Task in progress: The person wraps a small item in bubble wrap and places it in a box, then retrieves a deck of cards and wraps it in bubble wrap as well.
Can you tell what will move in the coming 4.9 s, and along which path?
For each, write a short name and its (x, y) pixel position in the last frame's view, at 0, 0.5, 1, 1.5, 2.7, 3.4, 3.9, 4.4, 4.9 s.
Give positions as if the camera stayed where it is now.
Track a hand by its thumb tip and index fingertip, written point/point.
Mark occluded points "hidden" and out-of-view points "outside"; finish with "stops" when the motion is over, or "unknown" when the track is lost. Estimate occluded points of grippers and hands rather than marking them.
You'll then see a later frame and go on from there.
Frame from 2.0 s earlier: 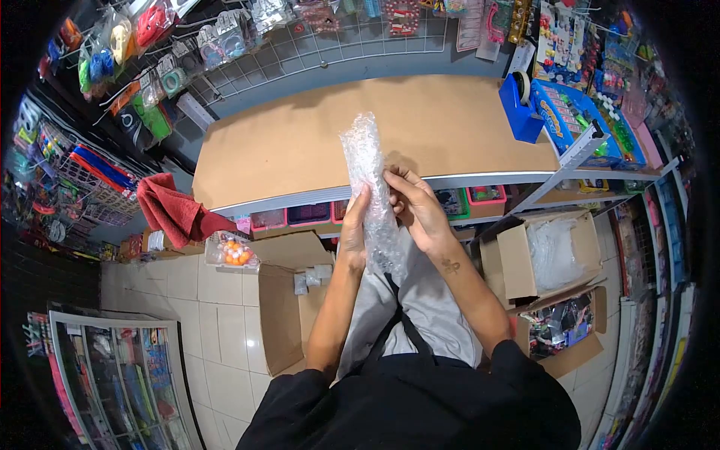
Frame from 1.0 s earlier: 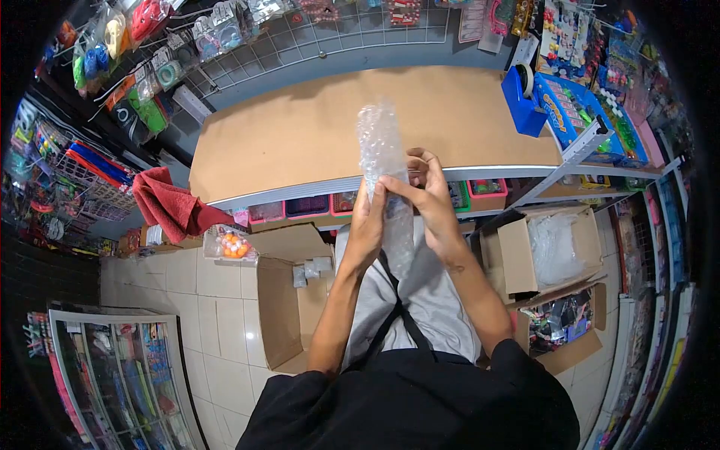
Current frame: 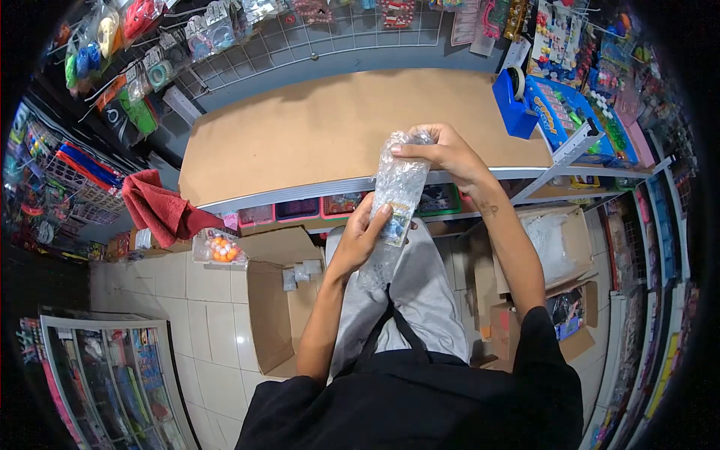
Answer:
bubble-wrapped deck of cards: (395, 202) (399, 201) (393, 207) (384, 197) (342, 138) (344, 139) (345, 140) (371, 158) (390, 182)
left hand: (387, 206)/(397, 195) (396, 213)/(393, 196) (390, 218)/(389, 201) (375, 199)/(380, 187) (334, 120)/(343, 127) (337, 121)/(345, 128) (338, 122)/(345, 129) (363, 145)/(370, 141) (377, 171)/(389, 157)
right hand: (397, 152)/(401, 153) (412, 175)/(401, 153) (404, 185)/(400, 176) (428, 119)/(425, 112) (530, 112)/(532, 118) (530, 119)/(531, 126) (530, 121)/(531, 127) (494, 146)/(496, 138) (439, 179)/(438, 165)

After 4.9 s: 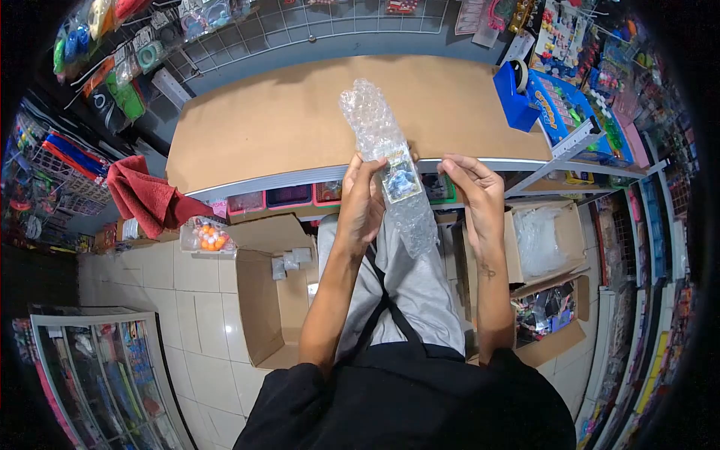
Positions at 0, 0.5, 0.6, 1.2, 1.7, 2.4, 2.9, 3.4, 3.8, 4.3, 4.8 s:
bubble-wrapped deck of cards: (394, 169) (400, 184) (403, 189) (411, 190) (411, 190) (412, 196) (408, 192) (410, 197) (414, 206) (416, 178) (386, 152)
left hand: (381, 157)/(392, 143) (395, 171)/(396, 165) (402, 177)/(398, 174) (413, 189)/(401, 183) (418, 195)/(403, 189) (416, 198)/(404, 191) (417, 201)/(402, 195) (415, 208)/(402, 199) (414, 212)/(408, 202) (410, 205)/(403, 178) (369, 162)/(380, 140)
right hand: (445, 168)/(444, 153) (439, 178)/(436, 164) (441, 178)/(437, 163) (437, 189)/(432, 177) (424, 196)/(419, 185) (438, 192)/(434, 181) (418, 201)/(417, 192) (416, 198)/(439, 179) (422, 200)/(444, 182) (426, 189)/(440, 154) (417, 165)/(407, 154)

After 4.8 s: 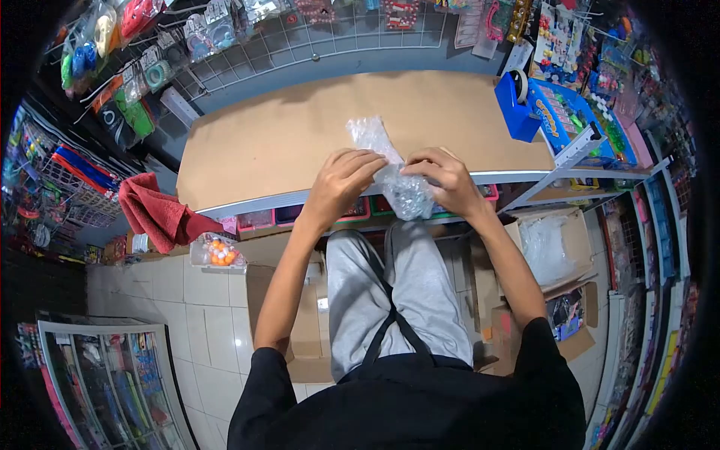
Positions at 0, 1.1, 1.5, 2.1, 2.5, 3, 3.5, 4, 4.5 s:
bubble-wrapped deck of cards: (389, 171) (383, 167) (377, 153) (377, 150) (379, 152) (377, 150) (376, 145) (381, 149) (406, 186)
left hand: (373, 181)/(383, 159) (376, 204)/(388, 188) (379, 187)/(375, 175) (377, 176)/(374, 169) (375, 164)/(372, 165) (373, 155)/(367, 154) (374, 156)/(363, 154) (383, 164)/(381, 156) (397, 203)/(398, 192)
right hand: (420, 182)/(410, 171) (412, 203)/(408, 195) (398, 179)/(393, 166) (394, 164)/(390, 153) (395, 158)/(394, 142) (392, 153)/(397, 144) (387, 156)/(393, 147) (393, 183)/(403, 165) (398, 199)/(395, 189)

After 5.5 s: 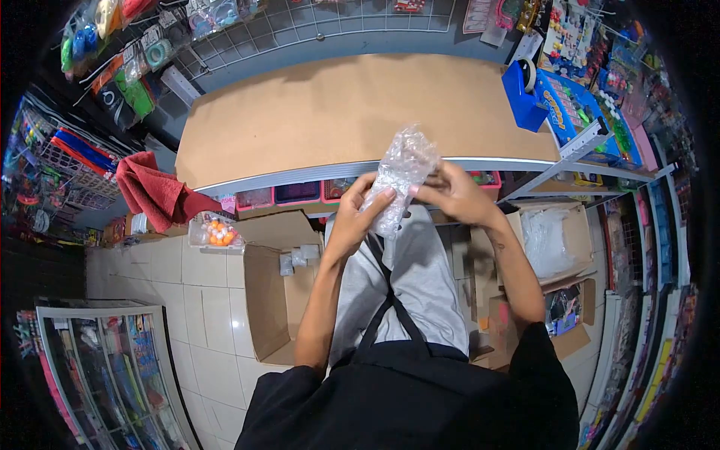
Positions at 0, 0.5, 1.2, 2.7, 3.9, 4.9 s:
bubble-wrapped deck of cards: (399, 180) (395, 192) (403, 193) (399, 227) (395, 199) (376, 121)
left hand: (392, 192)/(392, 179) (386, 200)/(390, 183) (397, 213)/(403, 191) (393, 216)/(401, 192) (383, 204)/(361, 174) (378, 134)/(376, 105)
right hand: (412, 189)/(403, 160) (434, 189)/(433, 176) (423, 171)/(431, 165) (420, 227)/(399, 202) (406, 210)/(432, 179) (541, 92)/(542, 93)

